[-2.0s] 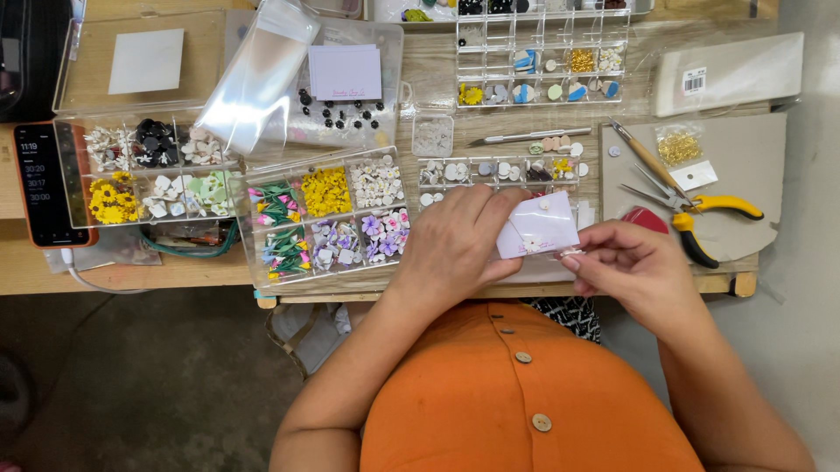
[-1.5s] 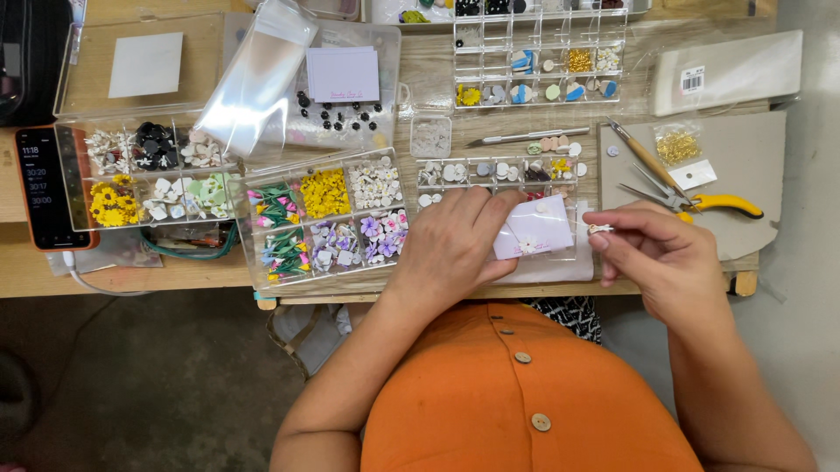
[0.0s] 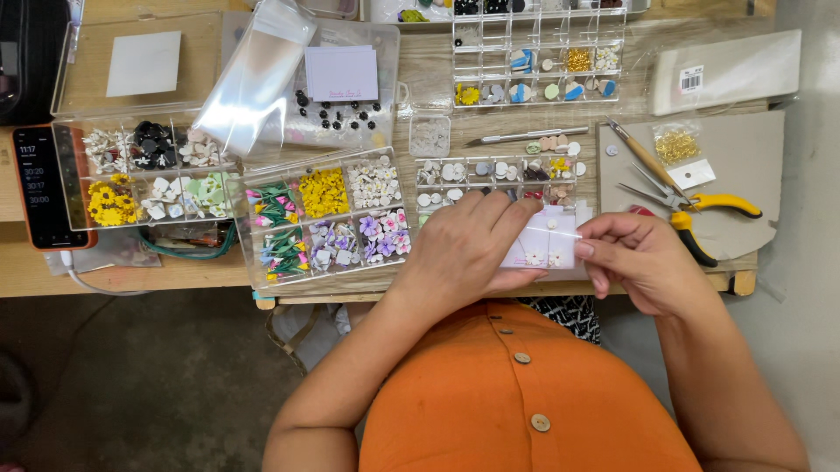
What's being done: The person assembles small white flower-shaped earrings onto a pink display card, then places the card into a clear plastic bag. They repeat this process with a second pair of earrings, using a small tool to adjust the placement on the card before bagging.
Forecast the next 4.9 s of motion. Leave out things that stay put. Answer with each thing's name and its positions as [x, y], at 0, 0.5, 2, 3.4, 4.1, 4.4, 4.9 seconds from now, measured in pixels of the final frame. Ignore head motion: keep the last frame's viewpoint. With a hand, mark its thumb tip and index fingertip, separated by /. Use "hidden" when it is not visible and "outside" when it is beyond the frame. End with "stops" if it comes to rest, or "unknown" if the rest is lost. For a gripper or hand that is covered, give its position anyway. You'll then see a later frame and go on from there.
pink display card with white flower earrings: [539, 240] [534, 242] [536, 244] [582, 218] [571, 223] [565, 220] [561, 224]
clear plastic bag: [571, 241] [567, 246] [576, 248] [622, 219] [616, 224] stops
left hand: [543, 269]/[533, 206] [548, 275]/[544, 210] [563, 268]/[552, 203] [522, 205]/[548, 191] [520, 209]/[543, 197] [537, 225]/[539, 192] [546, 234]/[548, 194]
right hand: [580, 249]/[576, 243] [563, 256]/[554, 246] [579, 263]/[566, 248] [618, 243]/[641, 226] [610, 253]/[626, 242] [609, 249]/[614, 241] [604, 269]/[611, 222]

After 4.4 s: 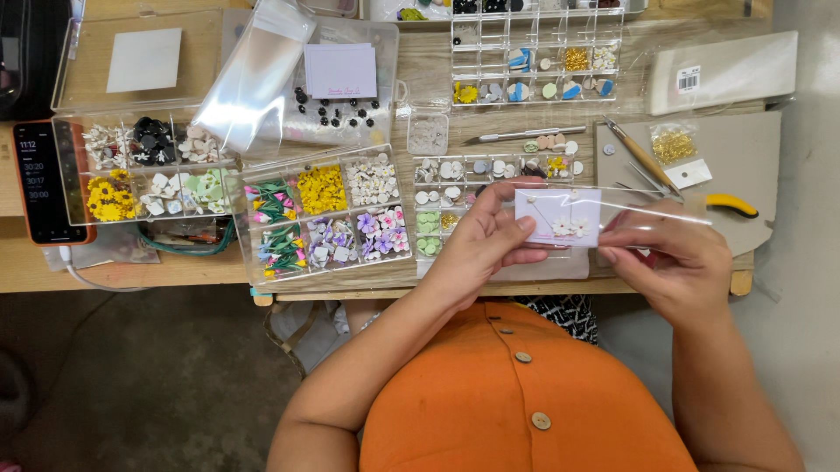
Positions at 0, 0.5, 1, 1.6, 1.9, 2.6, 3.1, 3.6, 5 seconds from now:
clear plastic bag: [604, 220] [605, 226] [602, 226] [603, 192] [612, 223] [609, 188] [610, 187] [610, 207] [609, 182]
left hand: [531, 223]/[533, 190] [539, 231]/[542, 192] [540, 232]/[540, 196] [521, 214]/[532, 181] [498, 202]/[503, 157] [482, 200]/[487, 157] [486, 203]/[496, 162] [496, 209]/[526, 173] [531, 229]/[506, 170]
right hand: [601, 247]/[606, 239] [597, 267]/[605, 220] [589, 261]/[593, 234] [596, 223]/[597, 208] [588, 233]/[601, 229] [596, 216]/[607, 214] [605, 214]/[612, 208] [604, 219]/[614, 214] [606, 208]/[608, 205]

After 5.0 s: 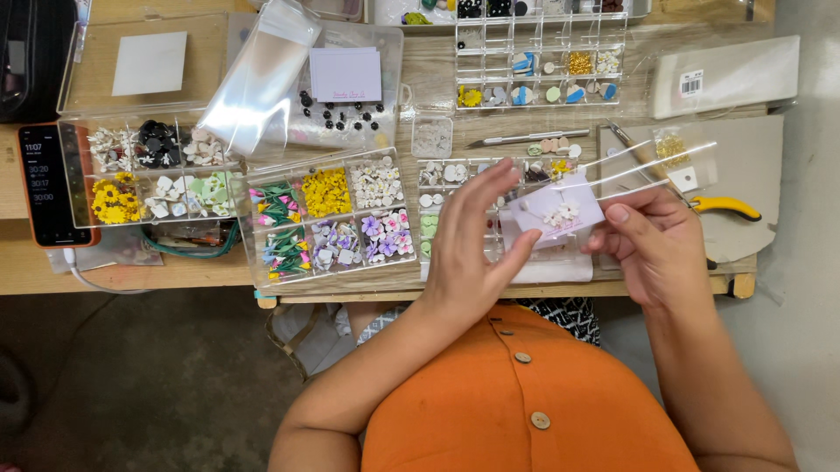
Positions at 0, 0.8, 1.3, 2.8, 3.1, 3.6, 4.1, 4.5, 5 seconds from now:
pink display card with white flower earrings: [559, 210] [536, 235] [532, 257] [693, 378] [691, 375] [701, 335] [705, 350] stops
clear plastic bag: [614, 185] [553, 204] [536, 222] [724, 373] [728, 366] [732, 317] [735, 331] stops
thin adhesive backing strip: hidden hidden hidden [782, 350] [807, 361] [810, 344] [768, 367] hidden hidden
left hand: [537, 231]/[513, 172] [551, 241]/[560, 198] [523, 203]/[543, 189] [732, 348]/[782, 351] [737, 342]/[773, 344] [737, 287]/[778, 287] [748, 303]/[780, 304] [743, 307]/[780, 303] [744, 303]/[771, 290]
right hand: [611, 210]/[613, 207] [577, 207]/[578, 209] [567, 218]/[571, 222] [803, 347]/[801, 355] outside [819, 357]/[826, 379] [793, 360]/[813, 324] [753, 352]/[756, 363] [766, 373]/[744, 378]

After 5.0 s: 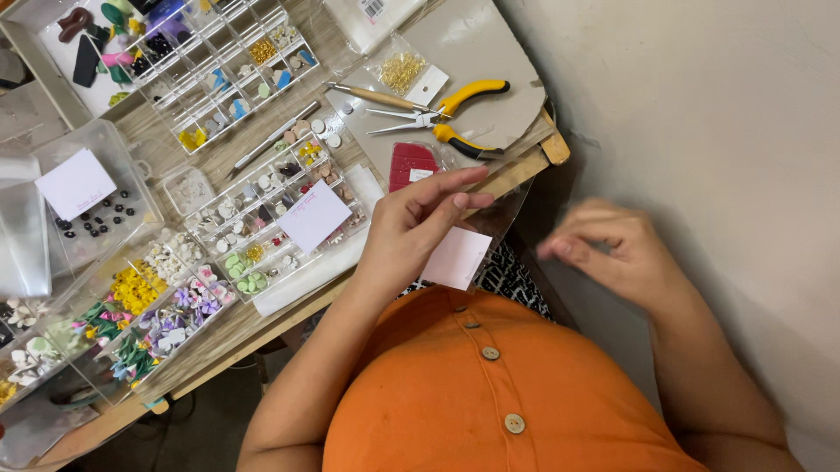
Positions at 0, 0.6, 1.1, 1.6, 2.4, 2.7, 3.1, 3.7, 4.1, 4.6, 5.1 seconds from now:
pink display card with white flower earrings: [455, 257] [456, 261] [477, 262] [478, 262] [493, 264] [472, 226] [468, 224] [466, 225] [466, 227] stops
clear plastic bag: [472, 226] [473, 230] [487, 226] [482, 241] [489, 267] [473, 229] [468, 224] [466, 225] [466, 227] stops
left hand: [463, 195]/[484, 168] [463, 201]/[482, 177] [472, 203]/[487, 177] [467, 226]/[477, 199] [465, 245]/[509, 216] [447, 228]/[479, 182] [443, 218]/[474, 177] [447, 221]/[471, 179] [448, 225]/[471, 182] [450, 228]/[473, 184] [452, 230]/[478, 190]
right hand: [548, 242]/[542, 255] [559, 243]/[528, 239] [519, 234]/[521, 215] [511, 220]/[509, 207] [509, 209]/[503, 175] [513, 250]/[519, 238] [494, 237]/[499, 234] [503, 225]/[511, 228] [503, 224]/[514, 227] [503, 224]/[513, 227] [505, 223]/[527, 226]

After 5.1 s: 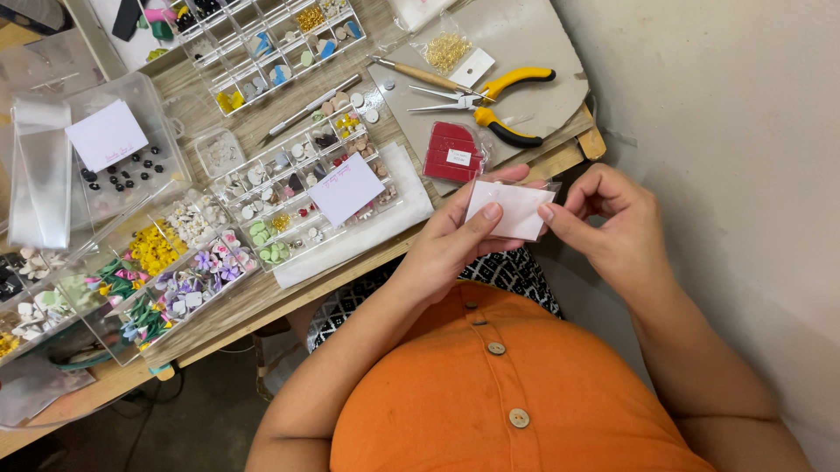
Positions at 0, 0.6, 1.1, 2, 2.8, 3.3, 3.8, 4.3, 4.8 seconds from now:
pink display card with white flower earrings: [507, 211] [503, 206] [505, 213] [514, 233] [519, 236] [508, 225] [420, 209] [241, 260] [140, 337]
clear plastic bag: [507, 211] [503, 206] [505, 213] [514, 231] [519, 233] [508, 222] [419, 206] [239, 258] [137, 334]
left hand: [500, 203]/[523, 169] [491, 200]/[511, 169] [488, 196]/[514, 175] [495, 209]/[490, 198] [495, 221]/[490, 218] [481, 213]/[474, 212] [374, 206]/[375, 210] [190, 299]/[168, 262] [133, 387]/[60, 348]
right hand: [545, 207]/[566, 212] [531, 215]/[560, 204] [517, 265]/[539, 167] [547, 220]/[553, 199] [530, 205]/[536, 207] [543, 194]/[541, 188] [463, 161]/[457, 144] [282, 223]/[291, 221] [176, 293]/[186, 292]

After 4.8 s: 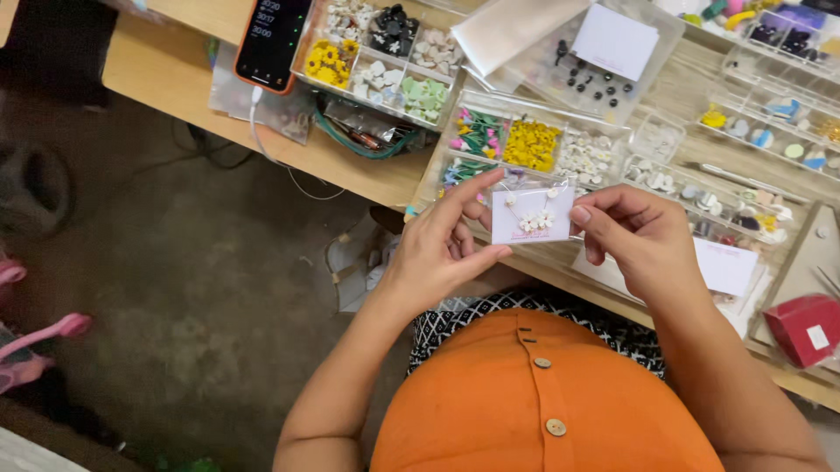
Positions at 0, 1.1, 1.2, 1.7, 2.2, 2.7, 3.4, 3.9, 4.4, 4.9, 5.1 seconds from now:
pink display card with white flower earrings: [530, 216] [313, 319] [316, 320] hidden hidden hidden hidden hidden hidden hidden hidden
clear plastic bag: [530, 212] [311, 317] [314, 317] hidden hidden hidden hidden hidden hidden hidden hidden
empty pink display card: [719, 266] [719, 266] [719, 266] [719, 266] [719, 266] [719, 266] [719, 266] [719, 266] [735, 270] [755, 268] [753, 266]
left hand: [504, 250]/[498, 171] [275, 331]/[277, 323] [281, 334]/[281, 326] [270, 335]/[271, 325] [288, 289]/[290, 276] [421, 185]/[427, 175] [580, 136]/[582, 135] [723, 233]/[719, 225] [714, 290]/[748, 240] [745, 283]/[775, 233] [742, 282]/[775, 231]
right hand: [577, 212]/[576, 216] [343, 291]/[343, 289] [346, 291]/[346, 288] [359, 271]/[355, 268] [370, 259]/[372, 255] [492, 203]/[483, 197] [685, 164]/[680, 155] [795, 249]/[784, 237] [748, 288]/[771, 249] [768, 294]/[801, 246] [770, 295]/[795, 245]

